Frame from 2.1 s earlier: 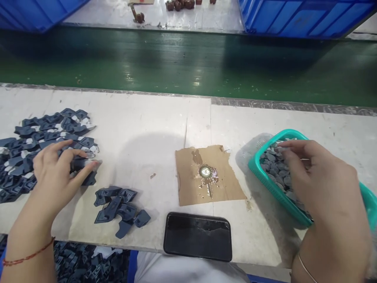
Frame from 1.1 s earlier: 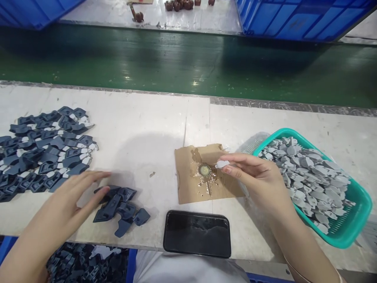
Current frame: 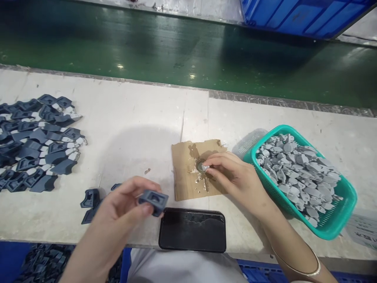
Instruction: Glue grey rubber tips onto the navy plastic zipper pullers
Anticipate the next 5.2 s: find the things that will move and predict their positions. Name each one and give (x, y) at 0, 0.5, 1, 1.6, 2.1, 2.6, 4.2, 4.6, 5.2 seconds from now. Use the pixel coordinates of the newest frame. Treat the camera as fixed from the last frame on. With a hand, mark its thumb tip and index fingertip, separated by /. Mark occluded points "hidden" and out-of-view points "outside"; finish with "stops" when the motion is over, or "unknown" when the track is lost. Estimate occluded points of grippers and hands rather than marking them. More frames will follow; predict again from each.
navy zipper puller: (153, 200) (180, 192) (184, 187) (186, 191) (186, 192) (180, 202) (45, 184) (71, 159) (71, 159)
grey rubber tip: (204, 167) (205, 169) (209, 170) (198, 187) (197, 190) (190, 205) (56, 178) (84, 151) (84, 151)
left hand: (158, 197)/(152, 194) (183, 185)/(183, 182) (189, 186)/(195, 187) (191, 188)/(200, 194) (192, 187)/(202, 197) (201, 201)/(187, 211) (77, 172)/(59, 176) (80, 182)/(77, 173) (130, 195)/(139, 183)
right hand: (208, 168)/(203, 170) (207, 168)/(203, 170) (212, 171)/(211, 169) (201, 186)/(199, 188) (201, 189)/(199, 192) (198, 202)/(191, 205) (263, 156)/(261, 153) (270, 157)/(264, 155) (242, 154)/(239, 152)

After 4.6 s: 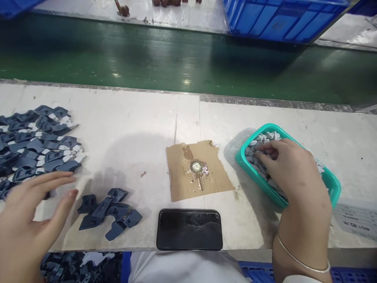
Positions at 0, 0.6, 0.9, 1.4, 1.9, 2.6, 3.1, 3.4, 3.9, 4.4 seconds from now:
navy zipper puller: hidden hidden hidden (122, 194) (133, 171) (185, 184) (183, 184) stops
grey rubber tip: hidden (229, 157) (207, 163) (196, 166) (207, 160) (205, 170) (208, 178) (200, 180) (198, 179) (192, 181)
left hand: (78, 188)/(75, 179) (127, 198)/(135, 186) (125, 205)/(134, 186) (132, 193)/(129, 181) (133, 173)/(131, 162) (186, 184)/(187, 175) (187, 186)/(188, 180) (187, 186)/(182, 180) (185, 182)/(190, 181) (187, 182)/(191, 184)
right hand: (260, 155)/(254, 153) (230, 152)/(228, 151) (205, 160)/(208, 165) (198, 165)/(201, 173) (208, 154)/(212, 162) (208, 163)/(209, 170) (211, 171)/(208, 173) (202, 173)/(202, 177) (200, 173)/(200, 178) (195, 178)/(195, 184)

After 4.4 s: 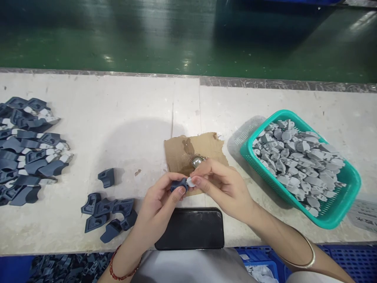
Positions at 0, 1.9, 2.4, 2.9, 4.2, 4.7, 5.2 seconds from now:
navy zipper puller: (178, 186) hidden hidden (48, 185) (57, 183) stops
grey rubber tip: (190, 182) hidden hidden (62, 171) (67, 169) stops
navy zipper puller: (106, 178) (106, 178) (106, 178) (106, 178) (175, 190) (178, 188) (181, 187)
grey rubber tip: hidden hidden (267, 143) (228, 157) (200, 162) stops
right hand: (193, 179)/(193, 185) (276, 148)/(267, 143) (268, 140)/(262, 140) (231, 155)/(224, 157) (200, 162)/(197, 162) (200, 165)/(196, 166) (202, 163)/(198, 164)

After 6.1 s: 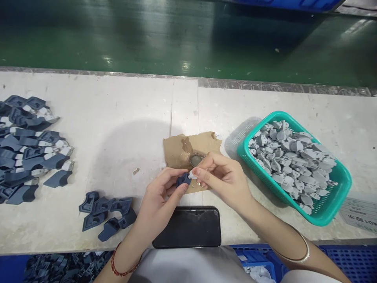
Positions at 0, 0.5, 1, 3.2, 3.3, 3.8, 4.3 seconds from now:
navy zipper puller: (183, 180) (183, 182) (193, 197) hidden (23, 193) (37, 195) (47, 194)
grey rubber tip: (193, 175) (190, 177) (193, 180) hidden hidden (57, 187) (65, 183)
grey rubber tip: hidden hidden hidden hidden (264, 143) (227, 155) (202, 162)
left hand: (186, 180)/(190, 173) (186, 181)/(190, 175) (192, 185)/(196, 185) (40, 185)/(44, 176) (43, 184)/(47, 180) (73, 178)/(53, 172) (117, 209)/(126, 195)
right hand: (190, 169)/(201, 179) (186, 171)/(196, 182) (181, 201)/(179, 170) (268, 152)/(259, 149) (270, 150)/(263, 146) (222, 160)/(223, 153) (201, 164)/(197, 165)

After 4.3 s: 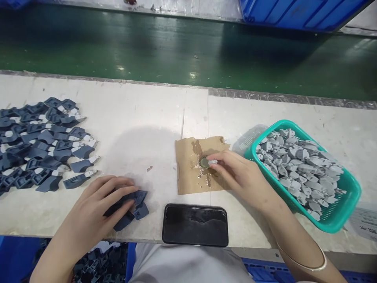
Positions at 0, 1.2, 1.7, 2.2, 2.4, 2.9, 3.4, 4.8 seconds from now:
navy zipper puller: (125, 201) (189, 185) (192, 184) (193, 184) (192, 184) (191, 187) (191, 188) hidden
grey rubber tip: (212, 162) (211, 160) (209, 171) (204, 177) (203, 181) (203, 182) (202, 185) hidden
left hand: (133, 200)/(140, 189) (193, 185)/(196, 184) (192, 182)/(196, 195) (193, 183)/(199, 190) (194, 182)/(196, 195) (193, 181)/(193, 197) (196, 181)/(195, 199) unknown
right hand: (212, 164)/(207, 165) (211, 162)/(208, 163) (209, 173)/(206, 171) (206, 178)/(202, 180) (204, 180)/(200, 183) (200, 185)/(197, 182) (200, 187)/(198, 191) (277, 150)/(281, 152)

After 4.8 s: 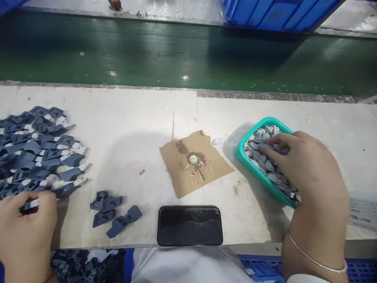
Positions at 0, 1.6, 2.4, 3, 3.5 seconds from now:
navy zipper puller: (99, 200) (111, 193) (183, 183) (183, 179) (182, 180)
grey rubber tip: hidden (195, 161) (193, 159) (200, 156) (190, 171)
right hand: (263, 147)/(268, 149) (196, 161)/(192, 163) (196, 160)/(191, 162) (199, 155)/(199, 153) (190, 171)/(189, 169)

